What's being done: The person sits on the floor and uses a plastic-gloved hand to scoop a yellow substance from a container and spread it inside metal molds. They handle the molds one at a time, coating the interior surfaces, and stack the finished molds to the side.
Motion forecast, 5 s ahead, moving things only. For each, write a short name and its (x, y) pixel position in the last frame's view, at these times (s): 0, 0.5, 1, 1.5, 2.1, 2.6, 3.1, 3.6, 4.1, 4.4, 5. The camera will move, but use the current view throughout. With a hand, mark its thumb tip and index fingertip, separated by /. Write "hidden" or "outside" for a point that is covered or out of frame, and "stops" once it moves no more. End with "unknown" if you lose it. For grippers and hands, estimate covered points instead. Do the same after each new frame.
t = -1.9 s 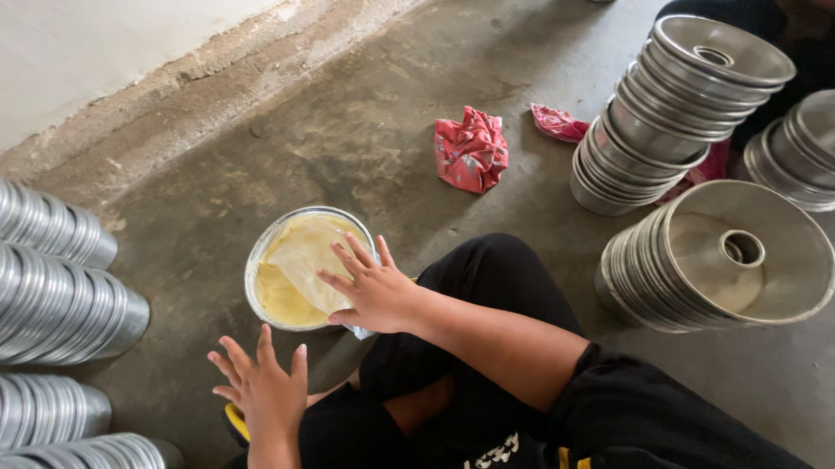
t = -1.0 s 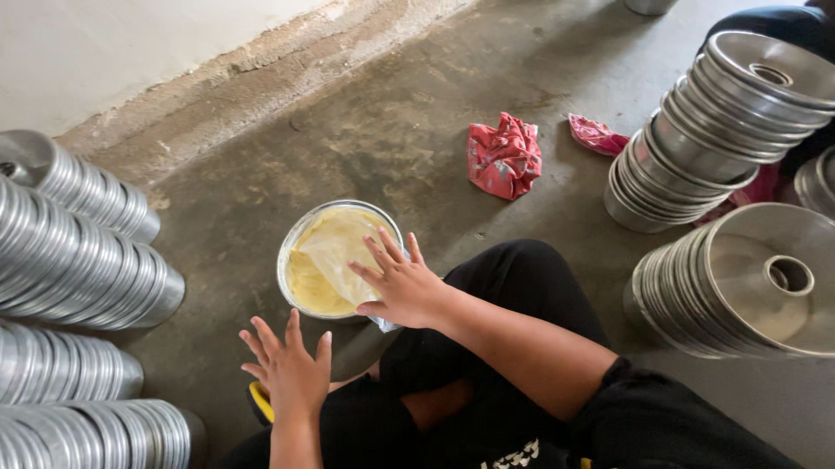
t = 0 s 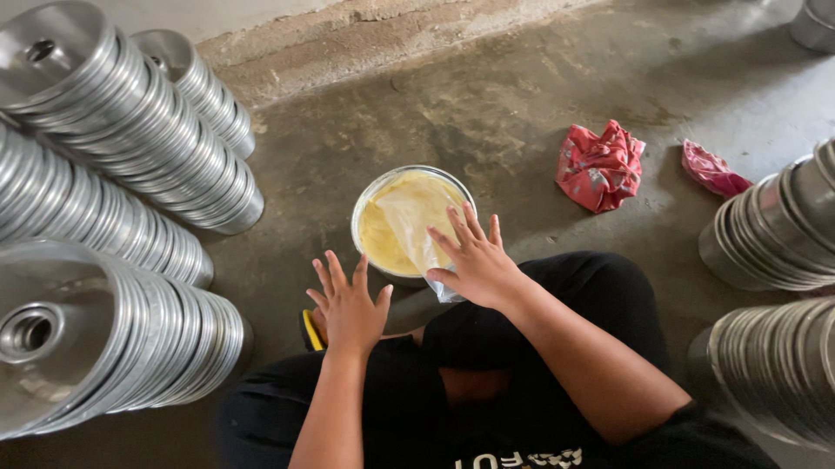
clear plastic bag: (420, 231) (420, 231) (420, 231) (420, 231) (420, 231) (420, 231) (420, 231) (420, 231) (431, 244) (433, 246) (428, 240)
left hand: (390, 289)/(362, 255) (386, 288)/(359, 255) (390, 290)/(362, 257) (393, 293)/(365, 261) (391, 289)/(363, 257) (394, 290)/(368, 259) (435, 297)/(408, 266) (440, 300)/(422, 284) (462, 320)/(436, 292) (457, 318)/(435, 287) (457, 304)/(433, 275)
right hand: (429, 276)/(430, 227) (424, 275)/(425, 228) (427, 280)/(428, 231) (429, 282)/(431, 235) (426, 280)/(426, 235) (430, 280)/(430, 235) (444, 260)/(449, 237) (449, 318)/(445, 309) (472, 313)/(457, 288) (472, 306)/(459, 281) (461, 271)/(457, 267)

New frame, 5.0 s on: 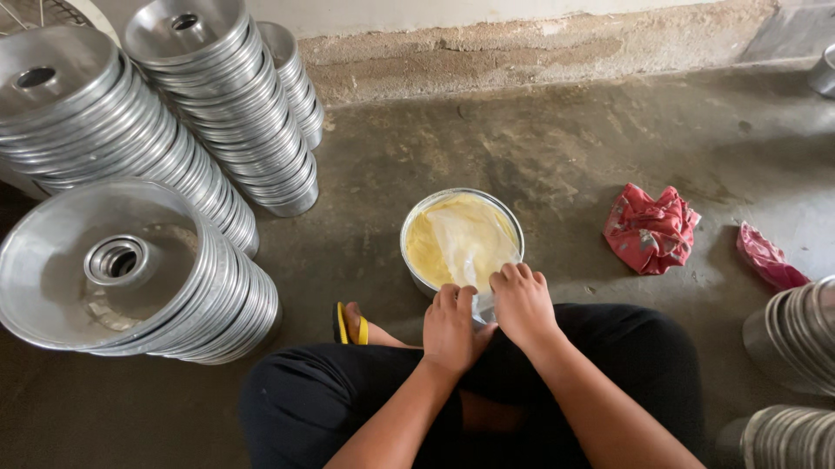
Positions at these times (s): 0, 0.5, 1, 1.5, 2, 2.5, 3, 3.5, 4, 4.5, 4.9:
metal ring cake mold: (107, 263) (107, 263) (107, 263) (107, 263) (107, 263) (107, 263) (107, 263) (107, 263) (113, 257) (126, 227) (298, 217)
clear plastic bag: (470, 257) (473, 248) (467, 239) (465, 242) (488, 254) (489, 254) (484, 266) (501, 262) (542, 242) (521, 259) (568, 242)
left hand: (490, 325)/(473, 291) (465, 286)/(457, 276) (481, 290)/(480, 286) (476, 285)/(470, 278) (509, 321)/(505, 315) (479, 314)/(477, 303) (488, 345)/(488, 338) (196, 307)/(182, 297) (21, 296)/outside (19, 277)/(20, 274) (235, 257)/(229, 243)
right hand: (499, 294)/(495, 289) (479, 300)/(476, 294) (470, 286)/(453, 259) (456, 254)/(450, 249) (471, 222)/(457, 202) (507, 212)/(473, 207) (438, 258)/(439, 248) (454, 228)/(448, 240) (539, 182)/(492, 193) (484, 213)/(475, 236) (584, 176)/(527, 169)

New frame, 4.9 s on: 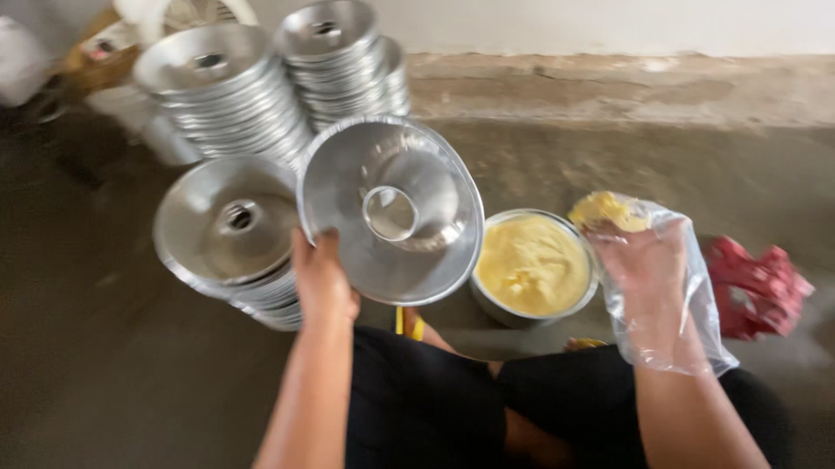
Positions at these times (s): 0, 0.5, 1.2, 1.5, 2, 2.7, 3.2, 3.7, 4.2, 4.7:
metal ring cake mold: (390, 211) (509, 246) (478, 262) (481, 256) (485, 253) (471, 266) (471, 262) (478, 268) (484, 266) (475, 277)
clear plastic bag: (655, 284) (589, 312) (564, 318) (547, 357) (583, 333) (575, 321) (576, 318) (579, 323) (567, 334) (574, 301)
left hand: (330, 237)/(327, 224) (468, 283)/(446, 257) (424, 262)/(448, 251) (429, 274)/(447, 261) (482, 317)/(475, 281) (411, 275)/(442, 257) (405, 266)/(440, 255) (420, 280)/(449, 258) (430, 275)/(460, 262) (412, 263)/(443, 249)
right hand: (685, 217)/(619, 201) (574, 239)/(540, 229) (491, 305)/(477, 296) (470, 316)/(458, 306) (506, 281)/(490, 274) (507, 318)/(486, 302) (501, 310)/(480, 296) (507, 304)/(491, 286) (478, 311)/(460, 296) (503, 286)/(482, 272)

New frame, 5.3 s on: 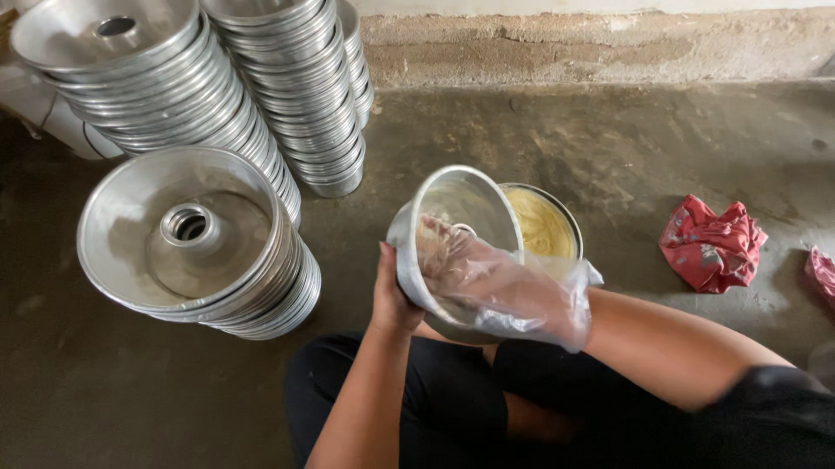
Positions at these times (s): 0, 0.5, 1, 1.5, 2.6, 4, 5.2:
metal ring cake mold: (454, 248) (451, 237) (406, 217) (413, 232) (437, 236) (456, 211) (423, 213)
clear plastic bag: (511, 284) (526, 261) (572, 232) (597, 259) (555, 305) (586, 248) (530, 236)
left hand: (380, 248)/(418, 232) (382, 241)/(419, 233) (359, 239)/(377, 225) (339, 243)/(375, 216) (412, 267)/(416, 246) (369, 205)/(413, 187) (363, 214)/(390, 203)
right hand: (433, 278)/(419, 257) (453, 225)/(436, 221) (499, 198)/(474, 208) (529, 238)/(519, 228) (453, 279)/(435, 262) (499, 257)/(481, 231) (460, 247)/(438, 233)

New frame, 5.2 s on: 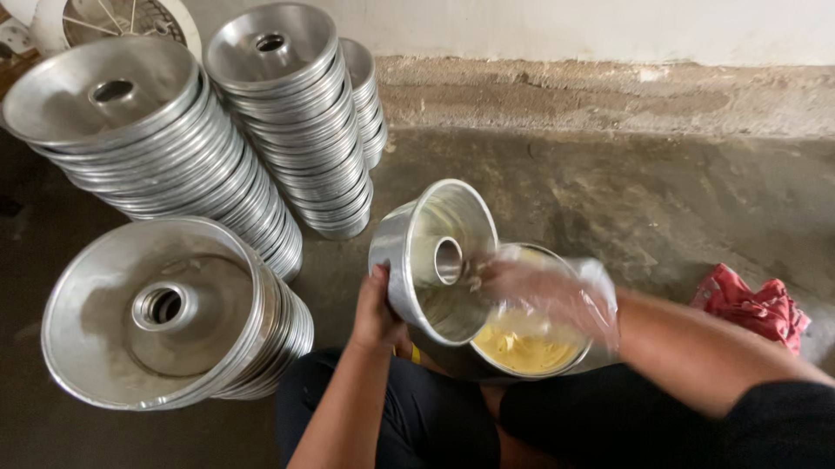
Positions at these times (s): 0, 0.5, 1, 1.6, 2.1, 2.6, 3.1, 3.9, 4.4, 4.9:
metal ring cake mold: (436, 262) (431, 262) (443, 271) (434, 197) (460, 166) (449, 145) stops
metal ring cake mold: (153, 310) (153, 310) (153, 310) (153, 310) (153, 310) (153, 310) (153, 310) (163, 301) (161, 320) (457, 232)
clear plastic bag: (548, 293) (519, 320) (535, 283) (509, 223) (487, 185) (523, 189) (535, 284) (478, 271) (468, 285) (530, 318)
left hand: (373, 263)/(403, 249) (366, 264)/(397, 250) (433, 302)/(434, 284) (389, 257)/(381, 258) (403, 288)/(408, 290) (409, 260)/(412, 243) (94, 320)/(50, 317) (133, 313)/(100, 327) (230, 339)/(126, 309) (408, 225)/(408, 207)
right hand: (472, 298)/(451, 280) (441, 314)/(428, 303) (437, 262)/(429, 251) (480, 188)/(482, 182) (464, 177)/(463, 181) (491, 150)/(471, 152) (491, 279)/(483, 273) (428, 226)/(408, 213) (394, 219)/(366, 194) (462, 287)/(437, 265)

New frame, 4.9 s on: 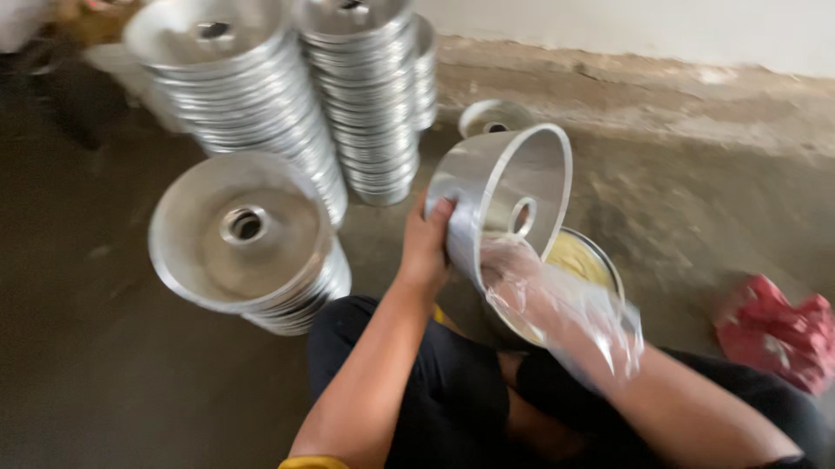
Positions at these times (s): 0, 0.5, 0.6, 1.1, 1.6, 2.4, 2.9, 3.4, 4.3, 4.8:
metal ring cake mold: (502, 212) (495, 230) (478, 236) (473, 239) (410, 216) (167, 243) (220, 219) (337, 172) (529, 192) (491, 241)
stack of metal cake molds: (254, 248) (254, 248) (254, 248) (254, 248) (254, 248) (292, 283) (314, 303) (384, 261) (366, 178) (366, 178)
clear plastic bag: (561, 310) (570, 328) (550, 327) (560, 321) (520, 309) (391, 248) (384, 228) (456, 206) (639, 296) (544, 334)
left hand: (452, 203)/(452, 188) (454, 247)/(453, 222) (425, 234)/(437, 220) (406, 233)/(439, 222) (326, 246)/(351, 210) (82, 326)/(135, 255) (228, 274)/(255, 277) (324, 241)/(332, 237) (416, 196)/(449, 170) (412, 228)/(449, 215)
right hand: (495, 271)/(474, 247) (495, 262)/(481, 249) (494, 268)/(474, 265) (490, 287)/(476, 273) (424, 297)/(414, 276) (271, 245)/(243, 208) (293, 236)/(267, 217) (371, 188)/(372, 186) (556, 237)/(557, 219) (469, 299)/(459, 286)

